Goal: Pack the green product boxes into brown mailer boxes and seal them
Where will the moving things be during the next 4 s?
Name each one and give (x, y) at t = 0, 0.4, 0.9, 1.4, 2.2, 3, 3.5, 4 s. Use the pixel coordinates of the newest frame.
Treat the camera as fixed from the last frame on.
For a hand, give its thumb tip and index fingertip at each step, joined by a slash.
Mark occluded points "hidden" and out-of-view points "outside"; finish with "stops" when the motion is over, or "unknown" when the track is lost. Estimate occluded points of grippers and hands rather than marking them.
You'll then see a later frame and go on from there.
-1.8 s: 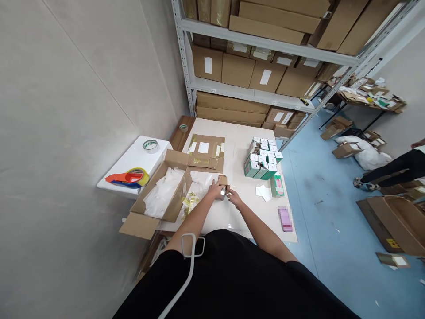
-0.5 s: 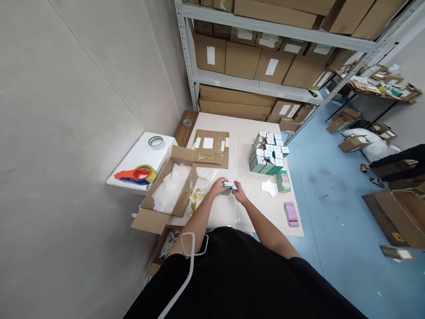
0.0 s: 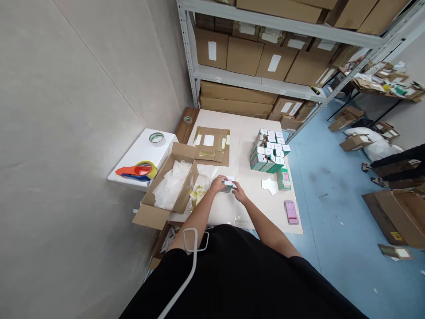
green and white product box: (229, 185) (229, 184) (229, 183) (230, 183) (226, 176) stops
orange and blue tape dispenser: (138, 171) (138, 171) (138, 171) (138, 171) (138, 171) (139, 167) (218, 173) (266, 202)
left hand: (226, 187)/(229, 181) (227, 186)/(229, 181) (227, 184)/(228, 179) (228, 189)/(230, 182) (180, 176)/(178, 162) (95, 198)/(86, 193) (187, 168)/(183, 163) (230, 177)/(227, 169)
right hand: (233, 192)/(231, 181) (232, 193)/(230, 181) (231, 194)/(230, 180) (232, 196)/(232, 184) (196, 173)/(195, 166) (147, 175)/(147, 172) (220, 184)/(220, 180) (262, 210)/(260, 205)

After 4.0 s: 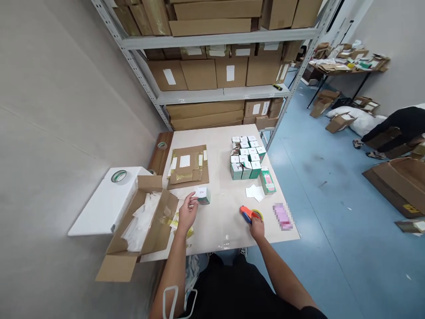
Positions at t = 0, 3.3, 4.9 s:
brown cardboard mailer box: (189, 165) (209, 159) (229, 216)
left hand: (197, 202)/(194, 193) (192, 177)/(190, 166) (217, 205)/(210, 195)
right hand: (250, 224)/(248, 219) (228, 175)/(232, 170) (242, 232)/(242, 222)

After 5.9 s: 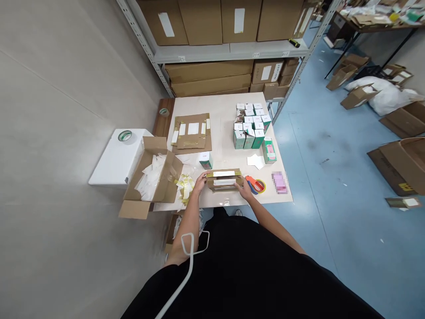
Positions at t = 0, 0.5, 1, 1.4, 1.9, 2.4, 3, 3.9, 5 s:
orange and blue tape dispenser: (255, 185) (255, 185) (255, 185) (254, 184) (259, 183) (259, 173) (243, 182) (241, 180) (231, 179)
brown cardboard mailer box: (223, 180) (222, 180) (221, 180) (214, 184) (216, 185) (234, 183) (235, 185) (235, 187) (232, 185)
left hand: (209, 178)/(210, 172) (212, 176)/(206, 170) (213, 175)/(207, 171) (205, 180)/(198, 176) (208, 179)/(201, 177) (228, 177)/(221, 172) (228, 180)/(224, 169) (225, 171)/(224, 171) (217, 178)/(215, 180)
right hand: (235, 184)/(237, 176) (233, 182)/(241, 175) (233, 182)/(236, 172) (250, 188)/(251, 184) (257, 187)/(259, 184) (256, 179)/(259, 175) (242, 188)/(242, 183) (242, 186)/(240, 178) (229, 179)/(235, 177)

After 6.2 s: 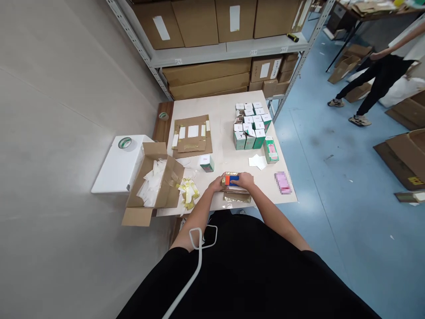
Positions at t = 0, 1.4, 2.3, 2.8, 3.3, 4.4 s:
orange and blue tape dispenser: (234, 180) (273, 184) (264, 191) (270, 188) stops
brown cardboard mailer box: (236, 189) (236, 185) (236, 185) (236, 185) (236, 185) (234, 180)
left hand: (227, 188)/(224, 175) (229, 189)/(224, 172) (229, 187)/(223, 171) (229, 187)/(222, 171) (229, 179)/(222, 174) (217, 177)/(217, 176)
right hand: (230, 182)/(237, 179) (270, 185)/(278, 184) (259, 187)/(263, 187) (252, 181)/(253, 184) (245, 181)/(251, 185) (251, 178)/(250, 181)

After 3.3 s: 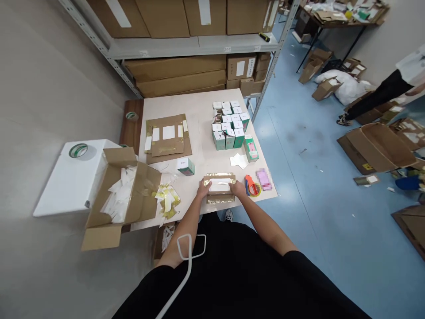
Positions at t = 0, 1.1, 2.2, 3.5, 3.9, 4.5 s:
brown cardboard mailer box: (220, 187) (216, 183) (215, 181) (189, 201) (159, 226) (153, 235)
left hand: (211, 182)/(204, 178) (198, 181)/(198, 180) (199, 181)/(196, 180) (186, 216)/(187, 217) (162, 242)/(163, 242) (157, 251)/(158, 251)
right hand: (228, 183)/(235, 186) (234, 179)/(233, 182) (232, 182)/(233, 180) (195, 192)/(197, 179) (140, 198)/(134, 199) (134, 200)/(129, 198)

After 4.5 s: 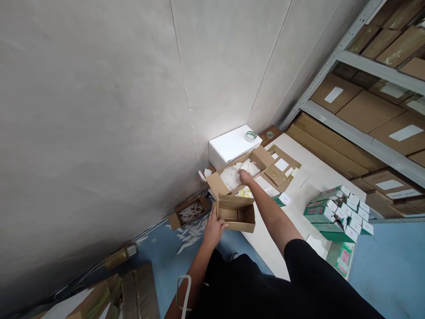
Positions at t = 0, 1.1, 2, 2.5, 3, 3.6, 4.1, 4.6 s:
green and white product box: (282, 200) (282, 200) (282, 198) (271, 190) (274, 190) (303, 232) (295, 234) (296, 235)
brown cardboard mailer box: (236, 214) (300, 232) (295, 233) (295, 233) (295, 233) (295, 233) (297, 235) (298, 235)
piece of white padding: (243, 170) (276, 226) (284, 237) (284, 237) (284, 237) hidden hidden hidden
left hand: (225, 224)/(224, 225) (284, 235)/(282, 232) (276, 203)/(280, 196) (275, 192)/(271, 184) (269, 179)/(268, 175) (298, 220)/(298, 212) (287, 226)/(291, 220) (283, 237)/(281, 232)
right hand: (239, 178)/(236, 172) (302, 243)/(302, 233) (290, 203)/(291, 200) (278, 195)/(274, 191) (281, 199)/(284, 199) (317, 248)/(318, 246) (323, 251)/(323, 248) (317, 252)/(317, 244)

